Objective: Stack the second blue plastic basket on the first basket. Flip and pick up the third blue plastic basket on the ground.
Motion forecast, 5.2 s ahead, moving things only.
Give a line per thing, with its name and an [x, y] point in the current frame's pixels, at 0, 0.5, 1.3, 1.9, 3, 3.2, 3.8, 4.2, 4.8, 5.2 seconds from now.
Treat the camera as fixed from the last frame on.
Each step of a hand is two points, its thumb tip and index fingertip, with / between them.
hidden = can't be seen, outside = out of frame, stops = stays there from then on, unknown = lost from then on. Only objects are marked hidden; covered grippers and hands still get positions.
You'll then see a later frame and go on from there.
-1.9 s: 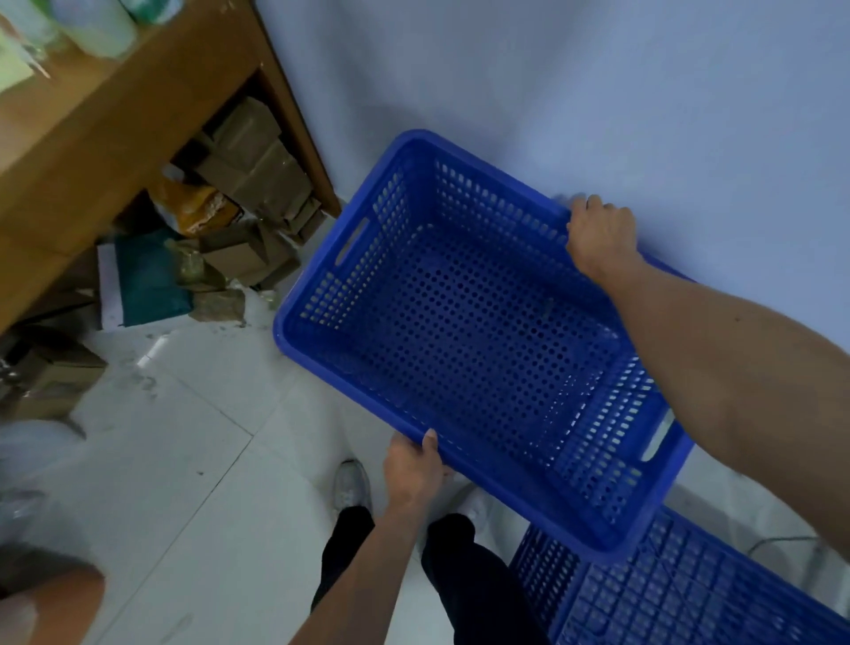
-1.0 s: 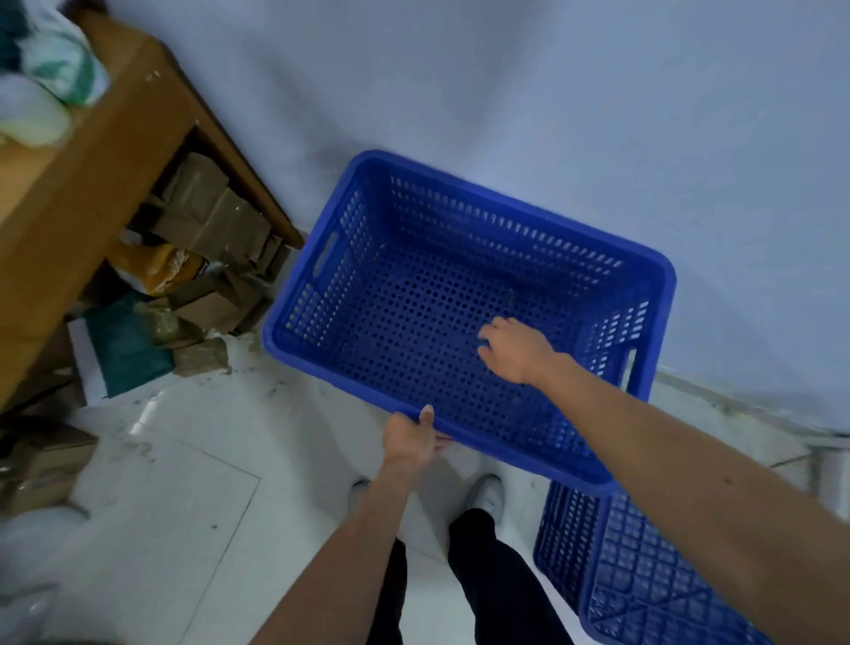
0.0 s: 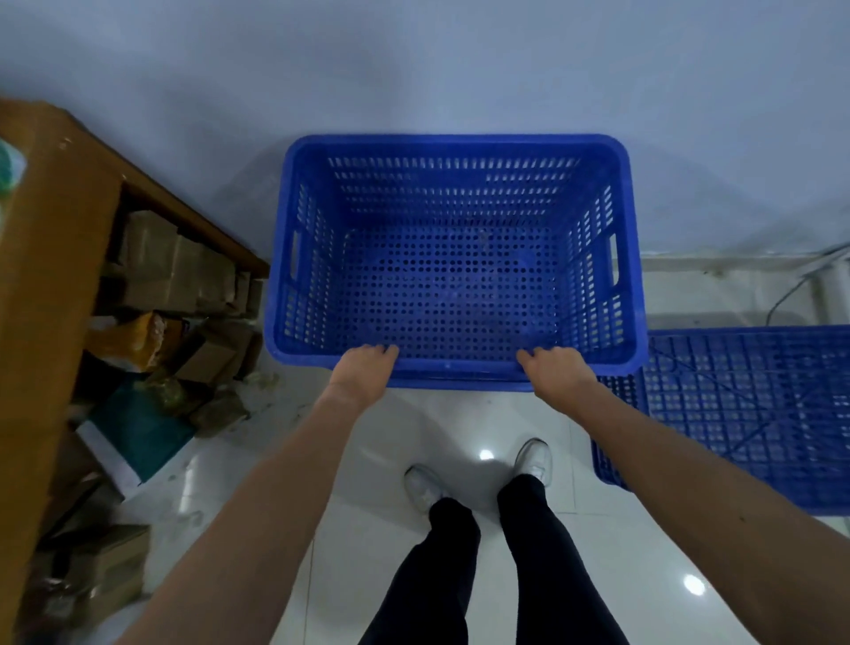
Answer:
blue plastic basket: [454, 266] [454, 276] [454, 271] [457, 268] [455, 241] [452, 241] [455, 243] [459, 248] [442, 247] [442, 247]
left hand: [378, 372]/[389, 350] [376, 375]/[386, 369] [385, 373]/[392, 353] [366, 382]/[380, 355] [381, 370]/[367, 364] [376, 364]/[363, 357] [375, 361]/[362, 357] [389, 396]/[379, 349] [476, 610]/[465, 542] outside/[567, 600]
right hand: [542, 374]/[523, 344] [549, 384]/[530, 359] [564, 374]/[538, 341] [567, 374]/[542, 348] [574, 369]/[587, 348] [567, 367]/[578, 347] [570, 373]/[580, 351] [567, 397]/[580, 357] [572, 625]/[588, 570] outside

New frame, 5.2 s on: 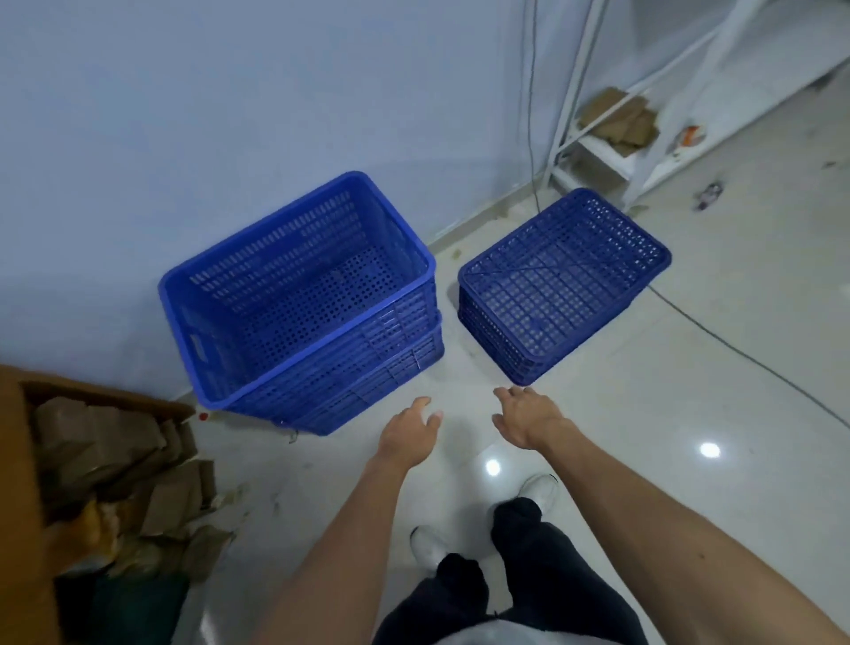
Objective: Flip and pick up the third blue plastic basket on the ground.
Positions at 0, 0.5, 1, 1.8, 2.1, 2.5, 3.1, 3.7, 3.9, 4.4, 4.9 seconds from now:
blue plastic basket: [560, 286] [560, 286] [560, 286] [559, 279] [558, 284] [555, 284] [605, 335] [646, 372] [656, 376] [648, 361] [643, 335]
left hand: [438, 411]/[429, 400] [535, 333]/[523, 323] [565, 260]/[551, 261] [504, 259]/[500, 256] [488, 261]/[487, 249] [490, 260]/[494, 251] [539, 304]/[546, 290] [576, 340]/[588, 324] [587, 345]/[597, 328] [603, 337]/[602, 327] [634, 320]/[632, 324]
right hand: [497, 413]/[501, 391] [615, 366]/[616, 346] [639, 313]/[646, 306] [582, 329]/[590, 333] [576, 327]/[584, 339] [588, 327]/[585, 341] [648, 384]/[652, 397] [703, 432]/[704, 444] [721, 430]/[719, 447] [690, 374]/[688, 388] [642, 315]/[645, 332]

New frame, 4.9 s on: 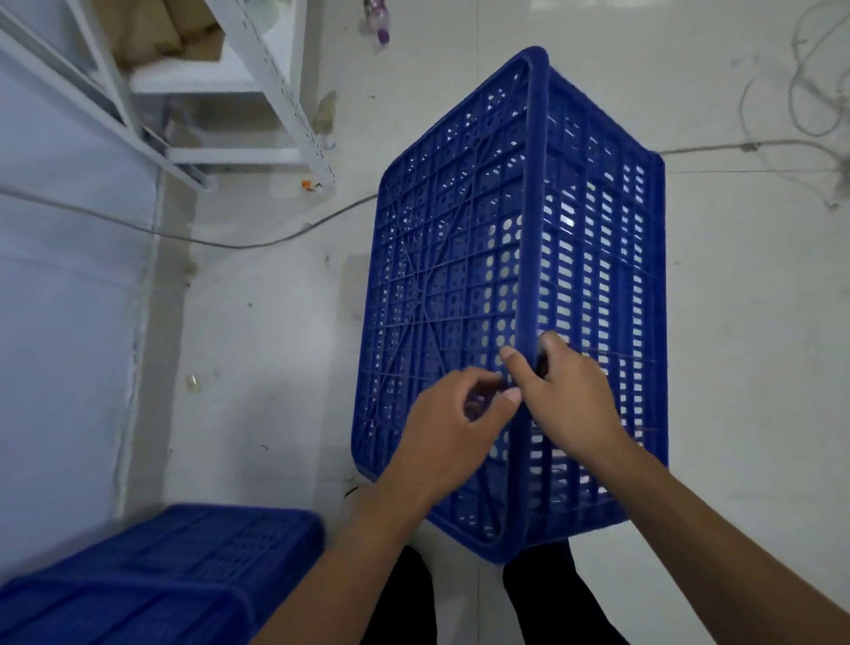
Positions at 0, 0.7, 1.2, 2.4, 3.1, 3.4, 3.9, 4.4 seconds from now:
blue plastic basket: [507, 309] [418, 326] [427, 323] [538, 319] [431, 330] [368, 338] [329, 348] [360, 339]
left hand: [509, 390]/[508, 385] [333, 411]/[319, 399] [327, 416]/[321, 383] [407, 407]/[404, 372] [358, 416]/[367, 402] [297, 399]/[316, 422] [261, 419]/[277, 421] [279, 419]/[291, 422]
right hand: [504, 348]/[538, 376] [411, 361]/[424, 351] [520, 367]/[558, 363] [627, 371]/[628, 401] [428, 382]/[452, 426] [304, 401]/[328, 432] [286, 434]/[290, 440] [297, 439]/[308, 430]

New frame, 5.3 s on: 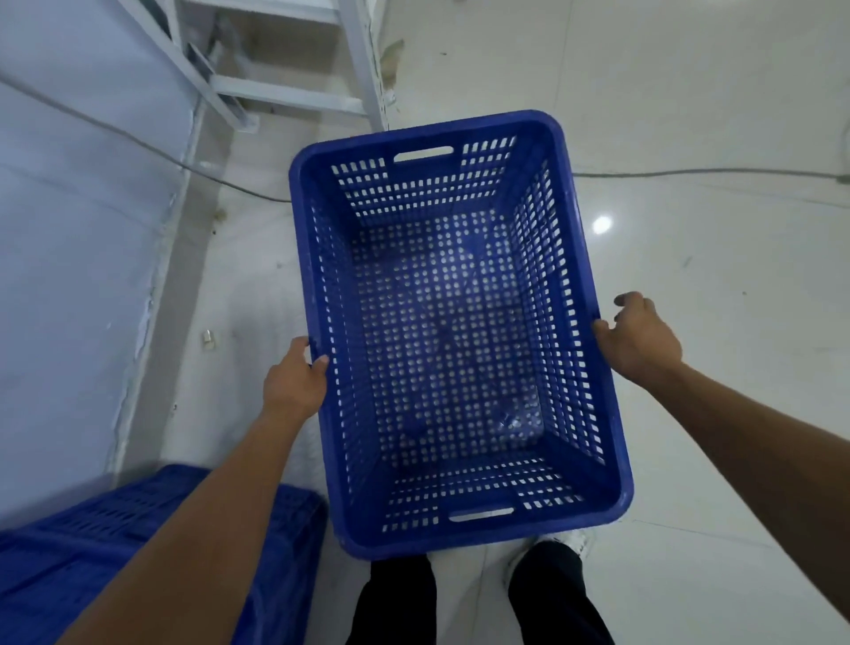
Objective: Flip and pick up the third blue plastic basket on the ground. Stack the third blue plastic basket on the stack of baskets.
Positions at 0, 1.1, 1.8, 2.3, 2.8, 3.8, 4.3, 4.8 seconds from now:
blue plastic basket: [454, 335] [477, 340] outside hidden hidden hidden hidden hidden
left hand: [325, 350]/[314, 339] [341, 362]/[324, 348] [428, 620]/[364, 557] unknown
right hand: [598, 318]/[621, 303] [607, 314]/[624, 325] outside unknown

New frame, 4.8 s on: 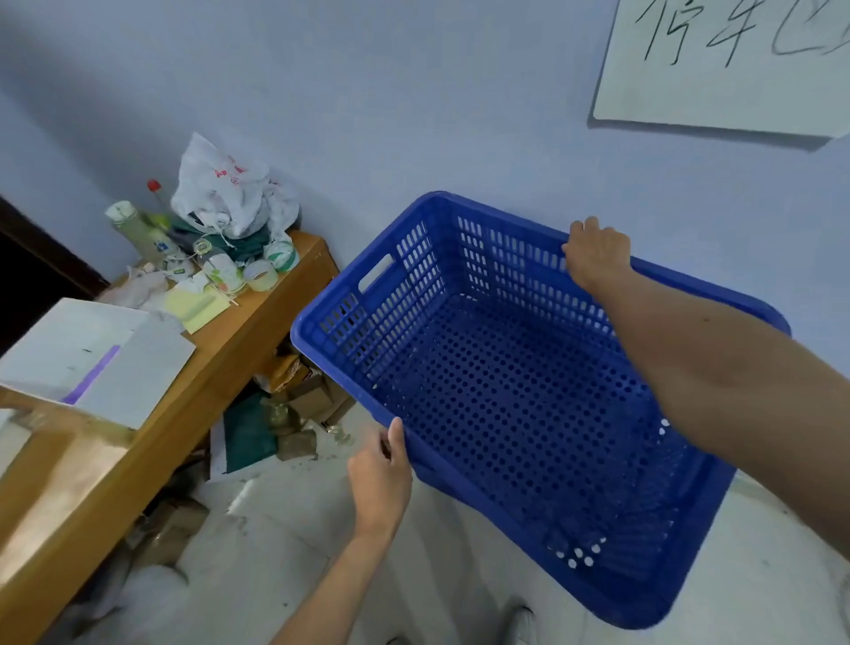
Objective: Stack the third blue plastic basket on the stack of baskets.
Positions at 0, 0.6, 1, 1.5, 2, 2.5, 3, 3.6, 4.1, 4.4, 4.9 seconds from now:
blue plastic basket: [525, 396] [529, 403] [491, 394] [486, 385] [494, 376] [515, 350] [522, 347] [516, 356] [521, 348] [519, 349] [512, 357]
left hand: [395, 419]/[398, 456] [419, 410]/[380, 435] [421, 417]/[400, 369] [396, 437]/[404, 395] [391, 396]/[374, 382] [420, 379]/[404, 372] [429, 383]/[407, 375] [426, 395]/[408, 387] [427, 386]/[412, 376] [427, 385]/[416, 375] [419, 387]/[415, 372]
right hand: [577, 255]/[586, 241] [582, 280]/[604, 260] [498, 378]/[521, 358] [479, 491]/[509, 482] [497, 478]/[522, 464] [546, 437]/[570, 417] [556, 439]/[577, 424] [560, 449]/[582, 439] [556, 441]/[578, 427] stops

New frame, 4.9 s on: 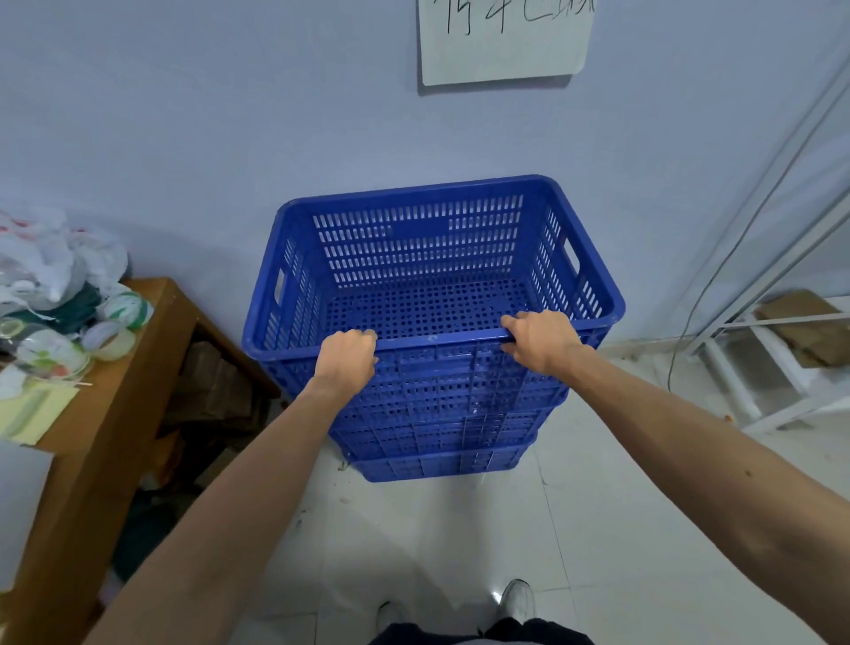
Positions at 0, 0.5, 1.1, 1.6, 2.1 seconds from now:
left hand: [373, 352]/[361, 342] [373, 349]/[359, 339] [381, 386]/[359, 327] [408, 370]/[365, 322] [428, 386]/[377, 329]

